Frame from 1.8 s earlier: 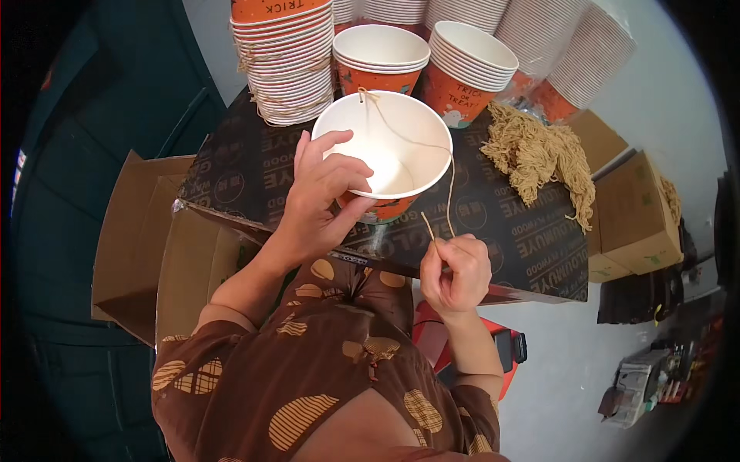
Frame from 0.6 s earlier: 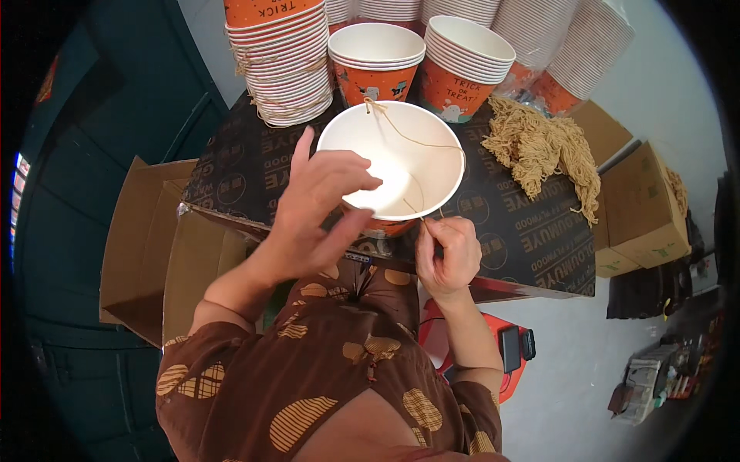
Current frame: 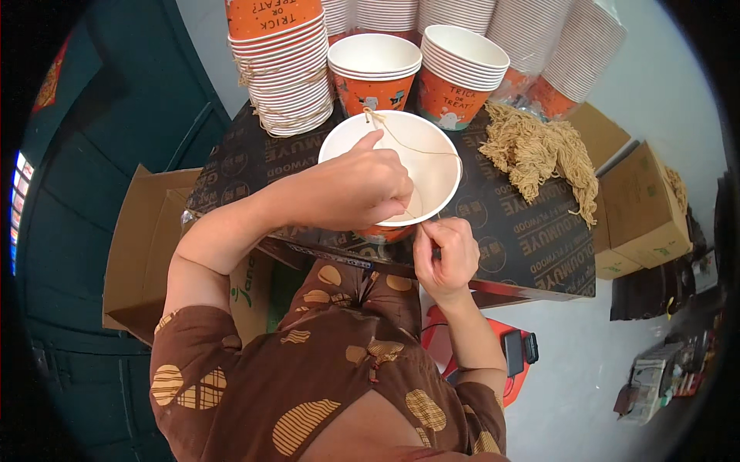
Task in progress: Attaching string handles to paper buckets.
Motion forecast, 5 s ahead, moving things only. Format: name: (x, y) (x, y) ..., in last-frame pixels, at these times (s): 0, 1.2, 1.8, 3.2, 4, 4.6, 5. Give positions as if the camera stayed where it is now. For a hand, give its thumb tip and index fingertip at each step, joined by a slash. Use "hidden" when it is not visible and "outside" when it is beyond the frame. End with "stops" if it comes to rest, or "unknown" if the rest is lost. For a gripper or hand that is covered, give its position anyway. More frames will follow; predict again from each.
piece of tan twine: (456, 157) (447, 180) (429, 212) (432, 180) (432, 182) (434, 195) (434, 198)
left hand: (389, 211)/(392, 206) (431, 213)/(430, 211) (431, 209)/(430, 210) (433, 208)/(430, 200) (424, 207)/(426, 200) (426, 202)/(422, 196) (429, 201)/(427, 195)
right hand: (416, 226)/(425, 225) (457, 201)/(461, 191) (469, 171)/(475, 153) (436, 220)/(442, 211) (436, 225)/(442, 213) (435, 213)/(443, 204) (434, 207)/(443, 204)

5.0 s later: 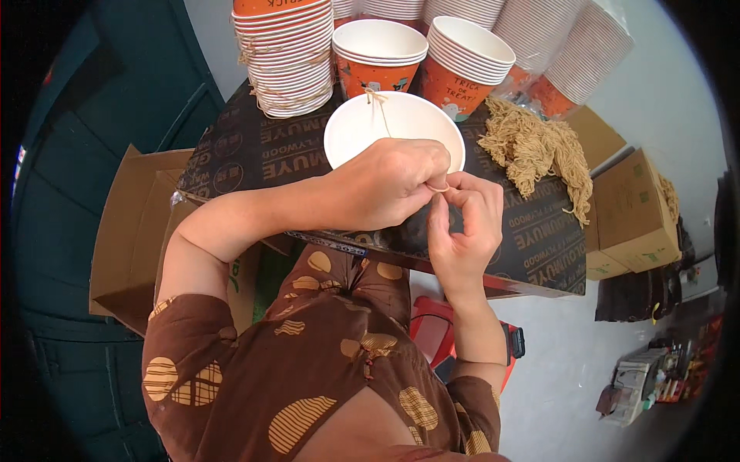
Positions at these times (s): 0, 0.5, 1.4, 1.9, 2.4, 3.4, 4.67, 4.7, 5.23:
orange Halloween paper bucket with string: (393, 157) (392, 158) (390, 158) (392, 157) (395, 157) (394, 157) (406, 167) stops
piece of tan twine: (437, 187) (434, 173) (435, 170) (439, 170) (447, 178) (381, 126) (416, 165) (417, 165) (406, 163)
left hand: (432, 190)/(431, 183) (431, 190)/(427, 181) (432, 186)/(427, 178) (435, 184)/(433, 177) (434, 187)/(431, 181) (424, 191)/(429, 184) (415, 211)/(413, 197) stops

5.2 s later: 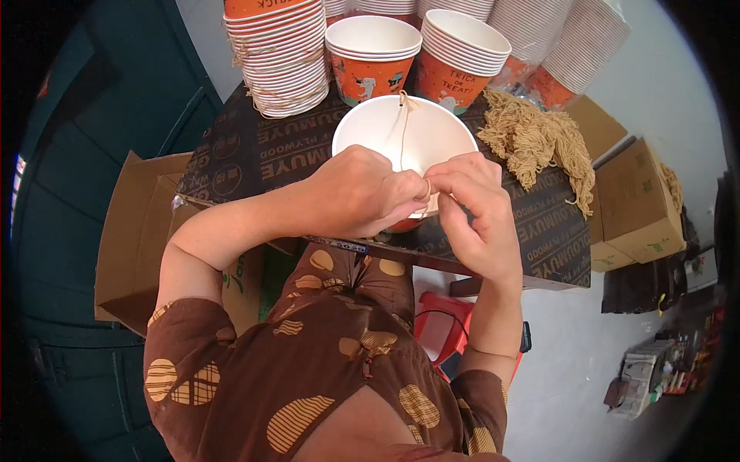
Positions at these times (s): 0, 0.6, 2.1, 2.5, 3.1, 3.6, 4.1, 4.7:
piece of tan twine: (402, 157) (405, 157) (418, 183) (413, 138) (413, 136) (417, 166) (418, 161) (416, 143)
left hand: (413, 210)/(414, 194) (415, 212)/(421, 191) (422, 178)/(416, 172) (419, 188)/(414, 184) (415, 199)/(416, 193) (405, 210)/(408, 209) (409, 207)/(417, 203) (416, 201)/(431, 199)
right hand: (442, 200)/(433, 190) (438, 208)/(435, 199) (434, 242)/(439, 239) (446, 218)/(452, 213) (435, 217)/(442, 218) (439, 212)/(444, 209) (433, 212)/(440, 208) (435, 217)/(436, 208)

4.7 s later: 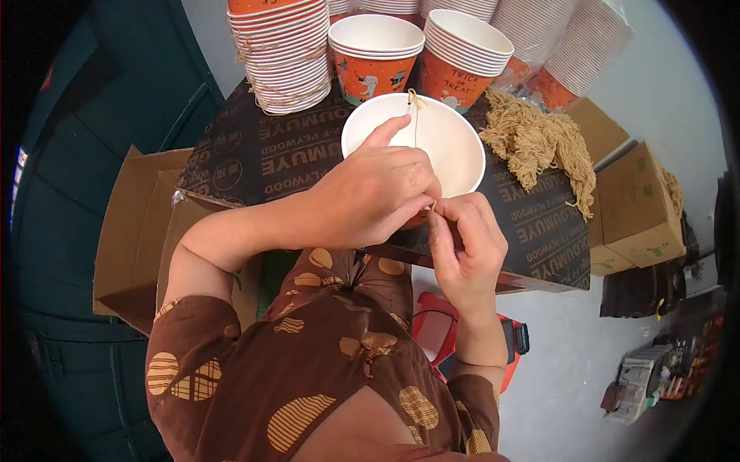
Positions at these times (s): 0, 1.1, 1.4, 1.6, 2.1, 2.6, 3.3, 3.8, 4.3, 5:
orange Halloween paper bucket with string: (413, 159) (411, 160) (416, 162) (420, 162) (420, 163) (409, 165) (124, 49) outside outside outside
piece of tan twine: (416, 141) (437, 177) (445, 178) (444, 183) (445, 177) (422, 155) (87, 113) hidden hidden hidden
left hand: (416, 199)/(430, 196) (406, 206)/(417, 206) (408, 212)/(409, 209) (407, 211)/(404, 212) (390, 224)/(414, 209) (342, 189)/(348, 185) (110, 96)/(112, 87) outside outside outside
right hand: (434, 215)/(436, 206) (462, 213)/(463, 208) (473, 205)/(477, 200) (471, 200)/(476, 197) (485, 200)/(487, 166) (518, 223)/(508, 213) (514, 226)/(508, 219) (500, 226)/(496, 221) stops

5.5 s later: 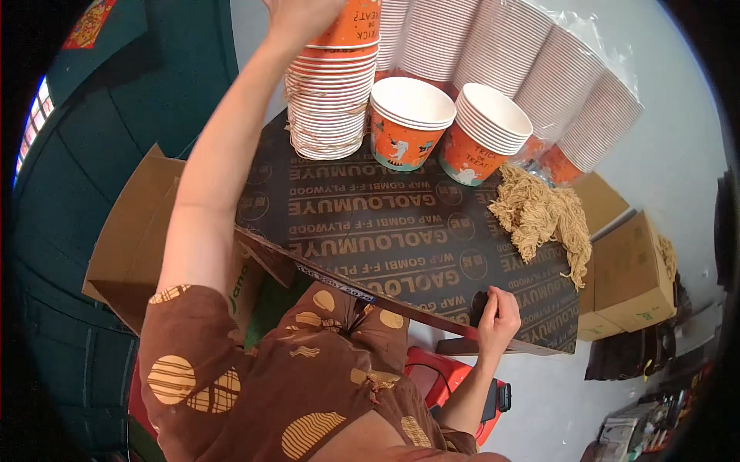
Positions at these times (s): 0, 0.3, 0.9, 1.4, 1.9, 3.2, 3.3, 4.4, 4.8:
orange Halloween paper bucket: (412, 110) (412, 110) (412, 110) (416, 110) (410, 143) (451, 214) (445, 222) (471, 258) (513, 257)
short stack of two orange paper buckets: (407, 133) (407, 133) (407, 133) (408, 135) (405, 170) (419, 214) (414, 217) (402, 209) (400, 202)
left hand: outside outside (393, 66)/(397, 43) (419, 112)/(413, 111) (409, 164)/(407, 162) (409, 248)/(406, 181) (423, 250)/(425, 184) (431, 233)/(436, 183) (425, 222)/(423, 173)
right hand: (495, 295)/(493, 290) (496, 295)/(494, 290) (496, 295)/(493, 291) (491, 295)/(491, 290) (490, 294)/(489, 289) (455, 274)/(456, 273) (439, 281)/(441, 281) (471, 306)/(464, 297) (525, 298)/(520, 294)

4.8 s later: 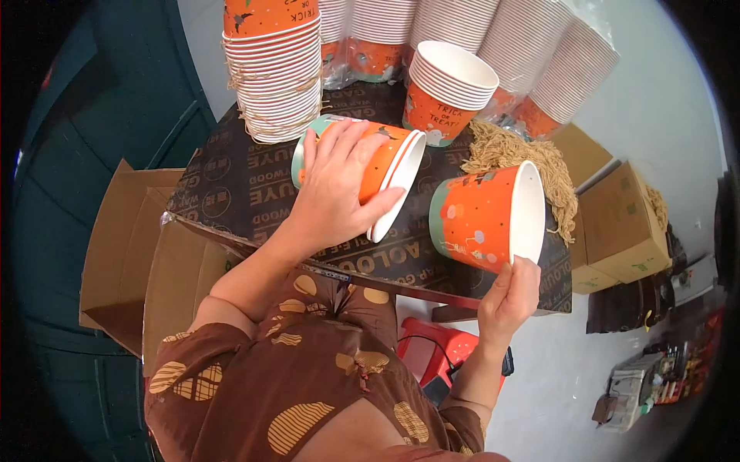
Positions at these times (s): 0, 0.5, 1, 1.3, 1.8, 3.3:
orange Halloween paper bucket: (490, 217) (486, 214) (471, 211) (472, 209) (471, 201) (471, 201)
short stack of two orange paper buckets: (361, 173) (361, 124) (363, 119) (372, 115) (368, 97) (371, 90)
left hand: (389, 190)/(380, 139) (320, 110)/(325, 73) (323, 94)/(318, 69) (381, 117)/(361, 97) (408, 122)/(426, 101) (434, 120)/(443, 98)
right hand: (508, 260)/(503, 256) (507, 257)/(508, 253) (491, 258)/(496, 244) (482, 254)/(511, 233) (469, 254)/(518, 233) (467, 254)/(516, 233)

